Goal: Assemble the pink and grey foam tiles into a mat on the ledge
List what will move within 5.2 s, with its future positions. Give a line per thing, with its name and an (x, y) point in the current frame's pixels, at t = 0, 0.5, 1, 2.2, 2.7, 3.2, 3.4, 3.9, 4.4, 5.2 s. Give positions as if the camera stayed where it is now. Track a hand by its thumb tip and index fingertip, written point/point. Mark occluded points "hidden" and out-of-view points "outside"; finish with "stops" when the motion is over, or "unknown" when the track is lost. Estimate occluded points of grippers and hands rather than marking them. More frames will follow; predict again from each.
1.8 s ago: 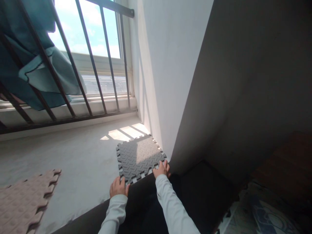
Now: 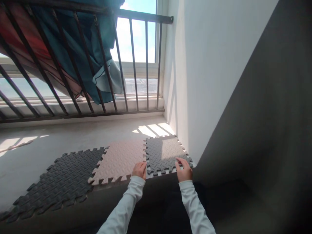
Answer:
left hand: (143, 169)/(146, 163) (150, 166)/(151, 163) (149, 169)/(150, 165) (149, 167)/(150, 159) (149, 166)/(150, 159) (147, 155)/(146, 150) (147, 155)/(147, 150) (148, 151)/(148, 147) (148, 145)/(147, 141) (149, 167)/(145, 156)

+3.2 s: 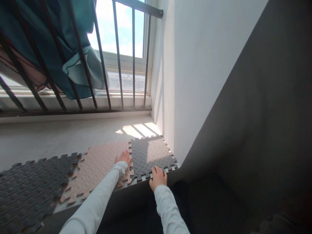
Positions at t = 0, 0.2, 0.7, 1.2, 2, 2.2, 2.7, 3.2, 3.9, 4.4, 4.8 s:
grey foam tile: (32, 192) (32, 192) (32, 192) (32, 192) (32, 192) (32, 192) (32, 192) (16, 201) (67, 166) (137, 155) (136, 153)
left hand: (132, 158)/(131, 152) (131, 158)/(132, 152) (133, 153)/(133, 148) (133, 147)/(132, 142) (133, 172)/(129, 159) (133, 171)/(130, 160) (82, 196)/(74, 191) (71, 200)/(74, 190) (95, 168)/(95, 162) (115, 178)/(113, 165) (115, 171)/(113, 166)
right hand: (152, 180)/(151, 168) (150, 174)/(152, 164) (150, 173)/(151, 165) (151, 172)/(151, 166) (148, 175)/(151, 165) (148, 175)/(150, 165) (134, 182)/(135, 177) (131, 180)/(136, 172) (138, 178)/(137, 174) (155, 171)/(157, 166) (154, 169)/(155, 164)

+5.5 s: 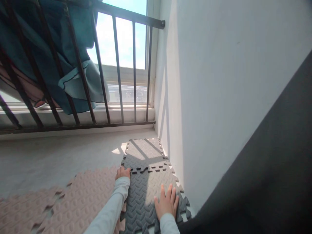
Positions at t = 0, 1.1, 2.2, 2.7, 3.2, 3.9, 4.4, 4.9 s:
left hand: (128, 171)/(130, 171) (133, 163)/(133, 162) (136, 169)/(133, 164) (142, 167)/(142, 161) (152, 165)/(149, 160) (163, 166)/(161, 158) (154, 161)/(148, 155) (124, 172)/(124, 165)

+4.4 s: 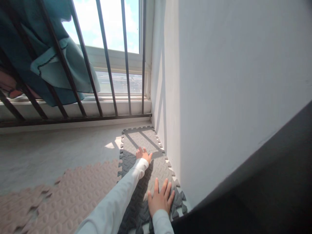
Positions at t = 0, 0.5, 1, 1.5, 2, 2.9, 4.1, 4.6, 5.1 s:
pink foam tile: (17, 211) (17, 211) outside outside (97, 148) stops
left hand: (150, 154)/(144, 149) (118, 167)/(118, 160) outside outside (116, 154)/(119, 147) (115, 159)/(119, 155) (112, 166)/(106, 160) (96, 170)/(88, 164) (87, 174)/(83, 166)
right hand: (149, 191)/(157, 180) (152, 190)/(159, 179) (151, 186)/(159, 177) (153, 189)/(159, 178) (151, 186)/(158, 177) (148, 185)/(155, 175) stops

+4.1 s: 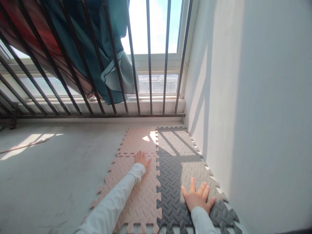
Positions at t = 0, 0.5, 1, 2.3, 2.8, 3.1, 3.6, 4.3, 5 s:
left hand: (150, 159)/(144, 153) (137, 159)/(132, 153) (131, 161)/(128, 154) (159, 141)/(158, 137) (159, 136)/(157, 133) (160, 135)/(159, 133) (161, 134)/(160, 130) (159, 158)/(156, 149) (134, 156)/(127, 152)
right hand: (184, 187)/(194, 180) (184, 187)/(194, 179) (184, 187)/(194, 180) (177, 165)/(181, 156) (177, 165)/(181, 157) (177, 166)/(181, 157) (177, 166)/(181, 158) (177, 164)/(181, 156) (183, 160)/(188, 153)

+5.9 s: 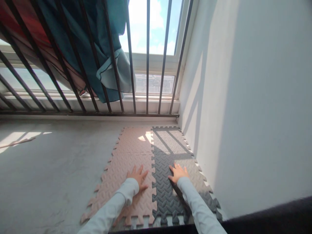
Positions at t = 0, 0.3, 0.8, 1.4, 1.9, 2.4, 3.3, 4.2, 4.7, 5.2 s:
left hand: (147, 187)/(148, 171) (155, 211)/(157, 193) (143, 219)/(149, 200) (141, 215)/(141, 199) (155, 183)/(154, 172) (169, 160)/(167, 153) (189, 163)/(184, 154) (157, 172)/(155, 161) (144, 161)/(140, 154) (150, 158)/(149, 153)
right hand: (169, 177)/(170, 166) (166, 204)/(162, 199) (173, 214)/(165, 203) (176, 228)/(172, 206) (180, 221)/(176, 202) (177, 195)/(182, 186) (172, 194)/(181, 183) stops

